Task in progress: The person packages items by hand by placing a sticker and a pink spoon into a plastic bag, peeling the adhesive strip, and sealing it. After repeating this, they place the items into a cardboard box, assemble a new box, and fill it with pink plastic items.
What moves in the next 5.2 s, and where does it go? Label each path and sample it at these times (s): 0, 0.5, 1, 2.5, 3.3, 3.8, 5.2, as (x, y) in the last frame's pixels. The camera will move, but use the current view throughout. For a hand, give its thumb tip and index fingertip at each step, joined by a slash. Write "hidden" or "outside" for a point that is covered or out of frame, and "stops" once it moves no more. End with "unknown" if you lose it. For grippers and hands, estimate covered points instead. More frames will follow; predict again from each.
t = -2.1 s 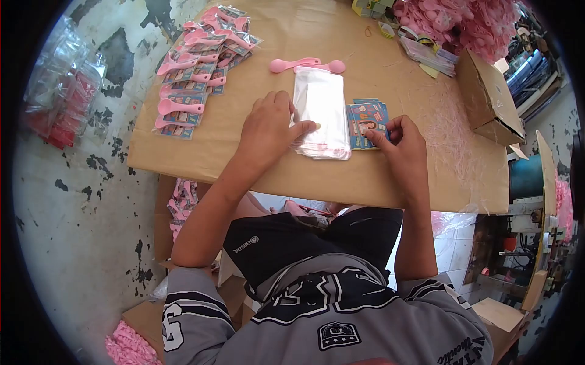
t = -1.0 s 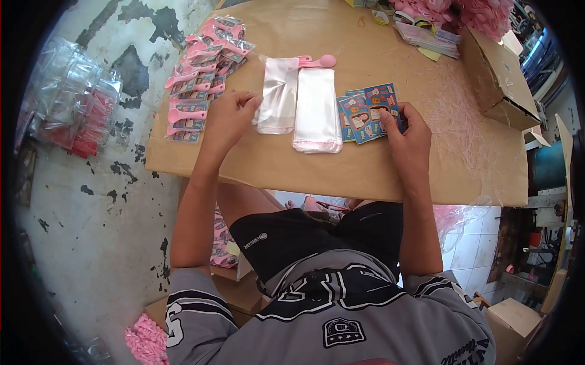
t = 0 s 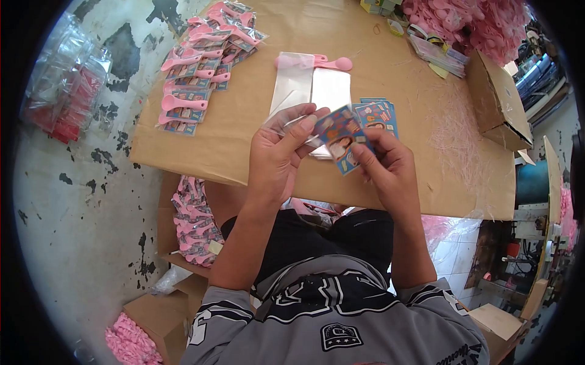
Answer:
clear plastic bag: (297, 126) (342, 139) (331, 158) (254, 161) (262, 163) (250, 151) (318, 164)
blue sticker card with yellow back: (345, 139) (332, 123) (321, 144) (246, 158) (257, 159) (254, 147) (305, 148)
pink plastic spoon: (334, 64) (334, 64) (334, 64) (319, 63) (354, 75) (338, 165) (300, 153)
left hand: (307, 121)/(313, 107) (338, 131)/(342, 116) (314, 118)/(304, 80) (225, 144)/(237, 121) (238, 145)/(253, 124) (224, 141)/(237, 112) (277, 131)/(298, 105)
right hand: (356, 148)/(353, 139) (360, 139)/(365, 134) (341, 157)/(343, 160) (320, 63)/(316, 58) (382, 59)/(373, 52) (376, 165)/(376, 160) (340, 181)/(348, 168)

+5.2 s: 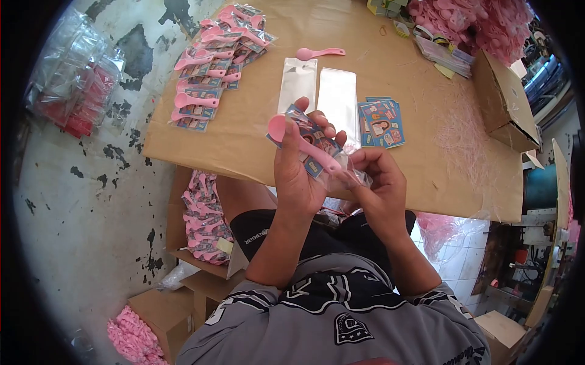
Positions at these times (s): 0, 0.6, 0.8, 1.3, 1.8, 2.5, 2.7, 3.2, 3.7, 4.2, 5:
clear plastic bag: (322, 157) (318, 153) (332, 173) (352, 144) (352, 156) (341, 162) (347, 167) (358, 174) (346, 176) (345, 177) (327, 166)
blue sticker card with yellow back: (309, 141) (309, 141) (323, 150) (356, 149) (354, 172) (341, 178) (345, 186) (358, 192) (342, 192) (342, 194) (326, 174)
pink plastic spoon: (304, 146) (301, 135) (318, 141) hidden hidden (331, 210) (330, 216) (325, 218) (320, 219) (320, 222) (317, 200)
left hand: (283, 124)/(303, 101) (298, 110)/(326, 96) (319, 121)/(348, 111) (362, 150)/(358, 111) (298, 94)/(316, 78) (338, 149)/(335, 117) (347, 160)/(336, 118) (359, 169)/(354, 126) (347, 164)/(341, 124) (348, 167)/(340, 120) (313, 146)/(308, 120)
right hand: (343, 174)/(351, 162) (363, 161)/(353, 132) (346, 169)/(328, 154) (361, 162)/(357, 145) (357, 169)/(353, 151) (379, 127)/(380, 111) (360, 129)/(356, 114) (371, 128)/(375, 119) (425, 122)/(421, 128) (360, 132)/(366, 119) (493, 109)/(487, 99)

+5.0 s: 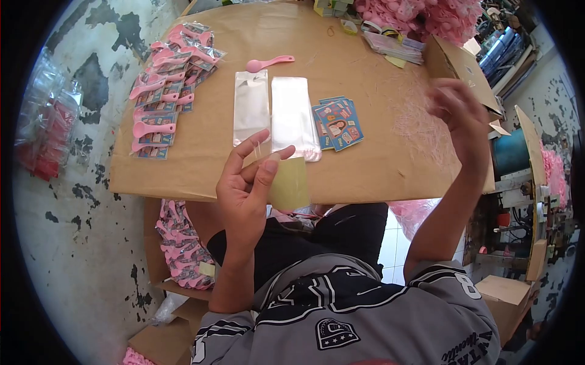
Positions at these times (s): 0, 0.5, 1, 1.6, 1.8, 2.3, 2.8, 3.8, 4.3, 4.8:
clear plastic bag: (289, 175) (305, 168) (319, 169) (308, 178) (302, 171) hidden hidden hidden hidden hidden
blue sticker card with yellow back: (289, 183) (305, 176) (319, 172) (308, 178) (302, 175) hidden hidden hidden hidden hidden
pink plastic spoon: (285, 211) (301, 205) (317, 198) hidden hidden hidden hidden hidden hidden hidden
clear plastic bag: hidden hidden hidden (247, 109) (247, 109) (247, 109) (247, 109) (240, 101) (229, 104) (226, 107)
blue sticker card with yellow back: (339, 124) (339, 124) (339, 124) (339, 124) (339, 124) (339, 124) (339, 124) (360, 113) (362, 113) (365, 106)
left hand: (272, 159)/(264, 133) (289, 152)/(292, 138) (299, 155)/(302, 141) (286, 174)/(281, 162) (299, 179)/(288, 141) (153, 123)/(146, 98) (163, 126)/(156, 109) (224, 102)/(221, 102) (226, 104)/(223, 116) (217, 109)/(221, 122)
right hand: (448, 91)/(441, 83) (358, 144)/(353, 126) (337, 148)/(330, 143) (327, 165)/(326, 162) (316, 169)/(319, 133) (373, 141)/(371, 138) (418, 155)/(394, 155) (362, 122)/(367, 128) (366, 120)/(366, 125) (368, 117)/(369, 121)

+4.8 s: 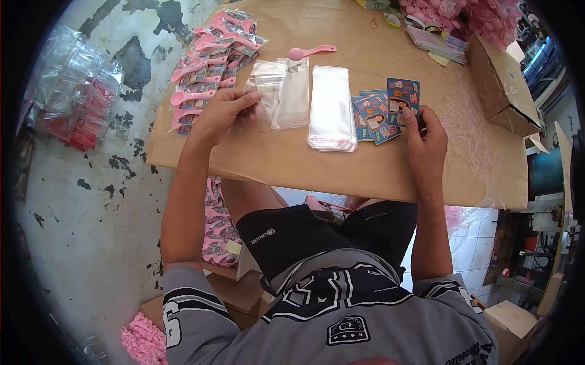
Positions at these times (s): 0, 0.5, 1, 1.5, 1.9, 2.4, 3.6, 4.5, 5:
clear plastic bag: (265, 91) (237, 85) (251, 96) (298, 112) (319, 127) (306, 131) (190, 150) (249, 141) (301, 148)
blue sticker card with yellow back: (403, 100) (275, 139) (330, 118) (327, 130) (309, 112) (292, 125) (204, 144) (236, 135) (282, 133)
pink plastic spoon: (310, 51) (310, 51) (310, 51) (310, 51) (310, 51) (310, 51) (310, 51) (292, 148) (284, 130)
left hand: (257, 93)/(261, 105) (241, 84)/(246, 92) (258, 94)/(259, 84) (301, 103)/(305, 91) (303, 112)/(306, 98) (276, 119)/(252, 81) (182, 137)/(188, 115) (218, 127)/(235, 97) (261, 117)/(284, 93)
right hand: (406, 112)/(407, 117) (292, 143)/(296, 136) (341, 127)/(342, 129) (339, 135)/(339, 135) (339, 123)/(344, 122) (317, 131)/(321, 132) (323, 44)/(317, 38) (316, 164)/(313, 151) (318, 156)/(331, 126)

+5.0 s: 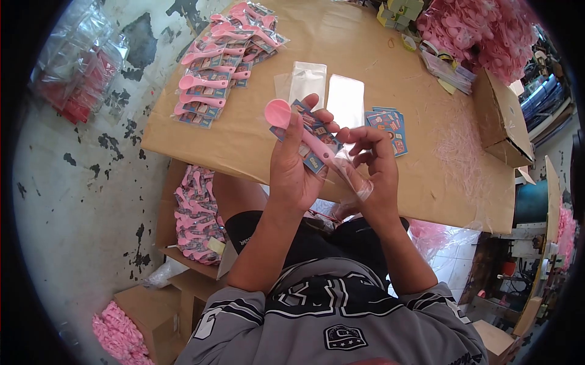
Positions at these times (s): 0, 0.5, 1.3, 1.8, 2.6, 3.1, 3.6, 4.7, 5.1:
clear plastic bag: (324, 155) (319, 166) (347, 151) (350, 164) (349, 161) (350, 171) (342, 188) hidden hidden
blue sticker card with yellow back: (307, 137) (310, 144) (343, 170) (343, 183) (346, 178) (349, 176) (342, 188) hidden hidden
pink plastic spoon: (302, 134) (305, 138) hidden hidden hidden hidden (338, 214) (196, 84) hidden
bunch of packaged pink spoons: (206, 84) (206, 84) (206, 84) (206, 84) (206, 84) (206, 84) (206, 84) (206, 84) (195, 95)
left hand: (287, 117)/(311, 97) (302, 113)/(329, 106) (352, 147)/(349, 123) (352, 169)/(348, 125) (348, 153)/(348, 136) (333, 156)/(337, 145) (316, 172)/(319, 169) (197, 108)/(207, 89) (178, 146)/(150, 158)
right hand: (336, 165)/(353, 137) (359, 157)/(341, 146) (363, 160)/(381, 118) (365, 140)/(369, 125) (405, 151)/(401, 148) (371, 156)/(367, 148) (369, 172)/(364, 177) (280, 130)/(279, 104) (188, 97)/(187, 58)

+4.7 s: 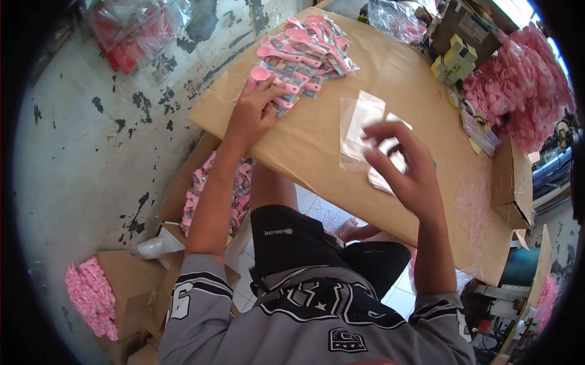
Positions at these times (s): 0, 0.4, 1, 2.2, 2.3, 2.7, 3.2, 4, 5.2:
bunch of packaged pink spoons: (285, 78) (266, 89) (233, 125) (148, 205) (166, 199) (176, 204) hidden hidden hidden
bunch of packaged pink spoons: (318, 47) (318, 47) (318, 47) (318, 47) (318, 47) (318, 47) (305, 55) (259, 110) (183, 179)
left hand: (269, 103)/(285, 90) (238, 133)/(200, 133) (220, 138)/(233, 125) (156, 216)/(164, 194) (172, 213)/(182, 195) (191, 226)/(194, 222) (192, 138)/(194, 128) (183, 141)/(210, 133) (152, 209)/(155, 187)
right hand: (369, 155)/(370, 133) (259, 89)/(267, 52) (228, 136)/(235, 92) (159, 213)/(155, 171) (171, 209)/(168, 171) (174, 199)/(176, 157) (271, 55)/(289, 22) (234, 141)/(237, 95) (175, 216)/(157, 189)

